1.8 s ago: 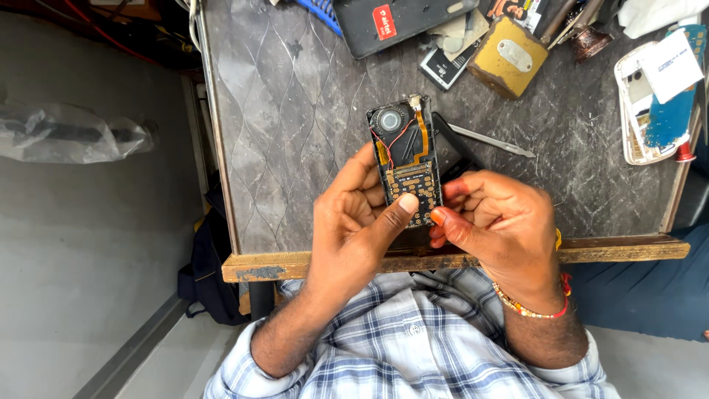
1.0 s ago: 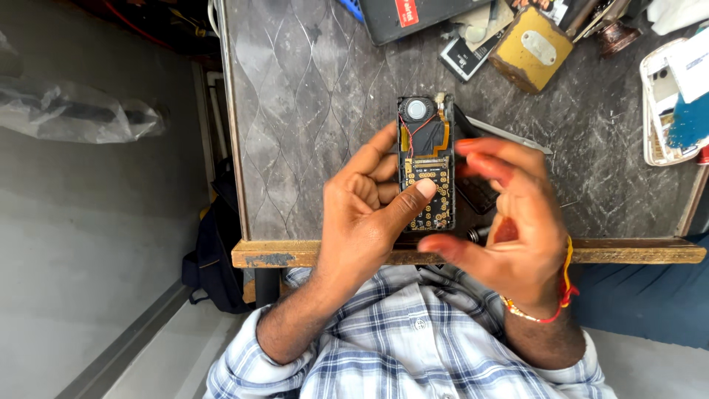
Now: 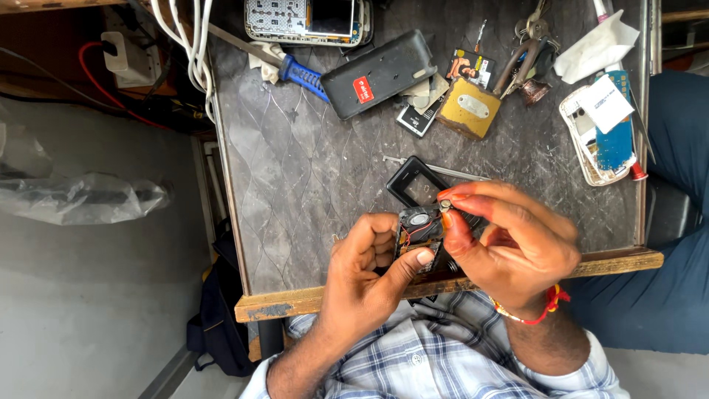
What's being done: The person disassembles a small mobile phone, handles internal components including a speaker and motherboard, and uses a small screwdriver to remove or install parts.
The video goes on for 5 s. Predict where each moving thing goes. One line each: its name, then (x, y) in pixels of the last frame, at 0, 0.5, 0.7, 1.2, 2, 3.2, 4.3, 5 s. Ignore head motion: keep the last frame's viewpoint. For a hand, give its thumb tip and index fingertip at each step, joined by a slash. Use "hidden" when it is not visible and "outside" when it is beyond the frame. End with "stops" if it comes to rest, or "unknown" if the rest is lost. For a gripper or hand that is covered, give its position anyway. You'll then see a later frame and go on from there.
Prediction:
opened phone body with circuit board: (421, 238) (425, 237) (423, 238) (420, 236) (421, 242) (389, 236) (397, 232) (403, 234)
left hand: (427, 255)/(411, 231) (431, 259)/(412, 237) (430, 259)/(412, 238) (428, 256)/(409, 237) (427, 253)/(408, 241) (409, 244)/(366, 212) (416, 251)/(385, 200) (425, 254)/(391, 201)
right hand: (451, 213)/(467, 197) (445, 215)/(470, 209) (448, 214)/(468, 204) (454, 207)/(462, 198) (465, 213)/(471, 203) (414, 228)/(429, 214) (416, 241)/(407, 232) (416, 236)/(417, 223)

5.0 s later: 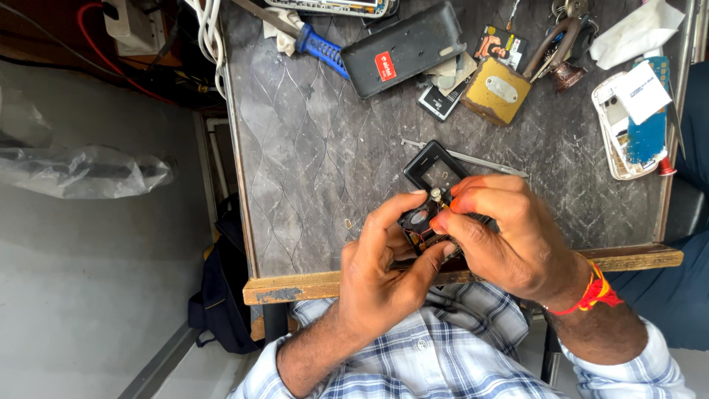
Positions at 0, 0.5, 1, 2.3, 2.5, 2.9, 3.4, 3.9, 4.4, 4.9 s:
left hand: (445, 247)/(414, 191) (443, 247)/(422, 193) (441, 251)/(430, 199) (445, 255)/(429, 193) (445, 254)/(430, 195) (440, 243)/(407, 188) (436, 242)/(402, 190) (436, 246)/(404, 192) (440, 250)/(410, 194) (443, 252)/(412, 197)
right hand: (437, 228)/(441, 215) (462, 212)/(471, 200) (462, 216)/(460, 194) (452, 202)/(462, 194) (455, 203)/(464, 197) (444, 216)/(460, 202) (448, 226)/(432, 217) (436, 240)/(437, 233) (442, 244)/(438, 226) (456, 225)/(458, 224)

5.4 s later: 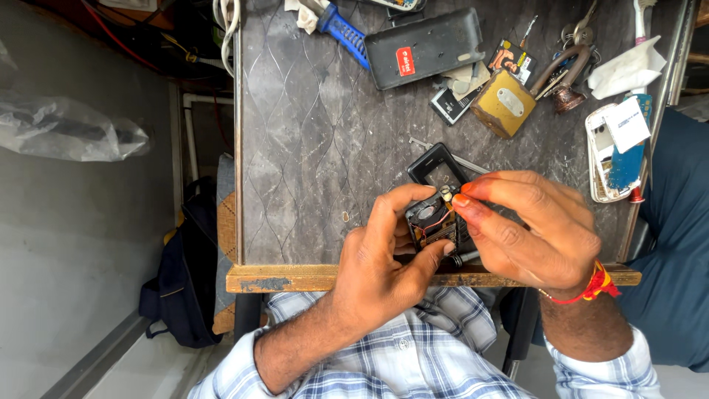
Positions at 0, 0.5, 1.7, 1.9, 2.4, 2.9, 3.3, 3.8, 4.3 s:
opened phone body with circuit board: (432, 223) (433, 224) (438, 228) (437, 229) (439, 229) (439, 226) (440, 226) (444, 224) (444, 234)
left hand: (445, 246)/(423, 186) (447, 246)/(424, 187) (448, 254)/(432, 192) (448, 253)/(432, 192) (447, 252)/(434, 194) (447, 249)/(434, 189) (448, 247)/(435, 189) (449, 248)/(437, 189) (443, 250)/(446, 210)
right hand: (470, 206)/(466, 199) (462, 203)/(469, 197) (453, 202)/(478, 195) (454, 199)/(475, 188) (461, 199)/(469, 181) (464, 194)/(475, 176) (464, 196)/(475, 177) (476, 192)/(484, 179) (477, 210)/(479, 190)

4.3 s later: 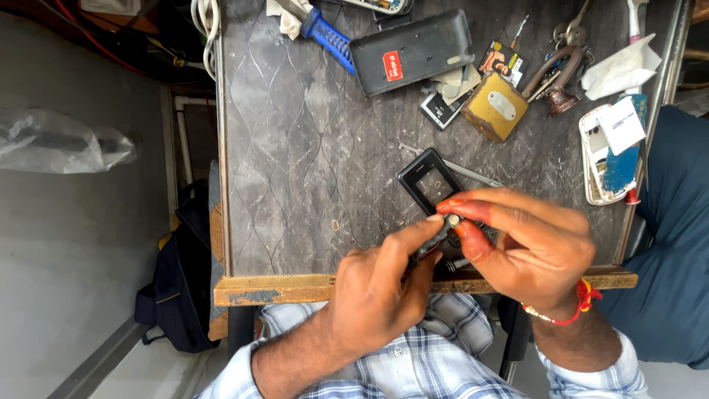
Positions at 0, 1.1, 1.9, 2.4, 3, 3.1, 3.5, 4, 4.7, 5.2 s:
opened phone body with circuit board: (432, 244) (443, 254) (399, 214) (389, 213) (387, 215) (387, 218) (380, 209) (386, 212) (383, 214) (383, 217)
left hand: (433, 260)/(434, 219) (421, 271)/(436, 238) (416, 237)/(376, 170) (342, 203)/(349, 169) (403, 234)/(362, 163) (407, 238)/(361, 161) (404, 229)/(361, 156) (411, 232)/(368, 160) (404, 236)/(361, 169) (407, 238)/(366, 169)
right hand: (466, 218)/(466, 199) (469, 239)/(469, 223) (469, 221)/(487, 191) (456, 240)/(487, 206) (472, 237)/(501, 207) (472, 237)/(500, 207) (485, 238)/(512, 211) (481, 241)/(510, 214) (481, 242)/(506, 218) (475, 243)/(499, 220)

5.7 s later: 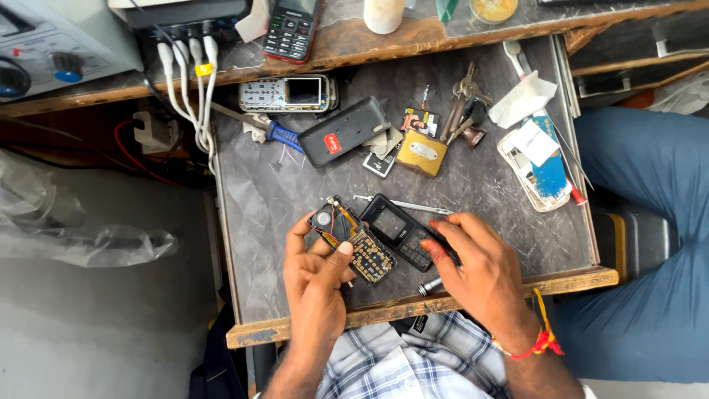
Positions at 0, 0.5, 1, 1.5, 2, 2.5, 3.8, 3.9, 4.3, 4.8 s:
opened phone body with circuit board: (353, 239) (347, 238) (340, 238) (339, 238) (340, 239) (341, 237) (339, 238) (338, 240) (340, 238) (344, 235)
rubber phone keypad: (379, 140) (379, 140) (379, 140) (379, 140) (378, 136) (376, 138) (399, 165) (399, 172) (402, 222) (429, 195)
left hand: (347, 246)/(323, 213) (336, 244)/(314, 211) (332, 245)/(311, 214) (331, 244)/(308, 213) (332, 246)/(310, 214) (331, 246)/(309, 213) (328, 245)/(307, 216) (324, 244)/(308, 216) (320, 242)/(313, 213) (329, 245)/(316, 211)
right hand: (426, 243)/(433, 223) (375, 165)/(374, 146) (382, 156)/(380, 139) (367, 163)/(365, 146) (392, 142)/(388, 134) (382, 148)/(373, 137) (398, 146)/(388, 141) (403, 160)/(390, 150) (406, 229)/(395, 201) (433, 187)/(429, 165)

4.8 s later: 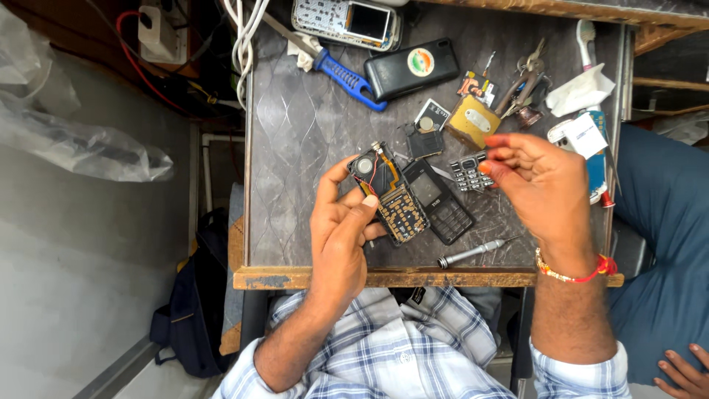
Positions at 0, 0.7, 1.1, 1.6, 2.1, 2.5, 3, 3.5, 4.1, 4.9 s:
rubber phone keypad: (473, 173) (493, 177) (488, 185) (488, 185) (488, 185) (488, 185) (488, 185) (488, 185) hidden hidden
small phone LCD screen: (425, 143) (425, 143) (425, 143) (425, 143) (425, 143) (428, 140) (434, 124) (427, 153) (409, 172) (381, 170)
right hand: (488, 164)/(491, 139) (506, 190)/(508, 176) (483, 101)/(476, 89) (447, 134)/(425, 111) (445, 136)/(426, 111) (444, 157)/(428, 128) (457, 125)/(451, 115) (449, 155)/(445, 142) (428, 169)/(418, 144) (396, 182)/(396, 171)

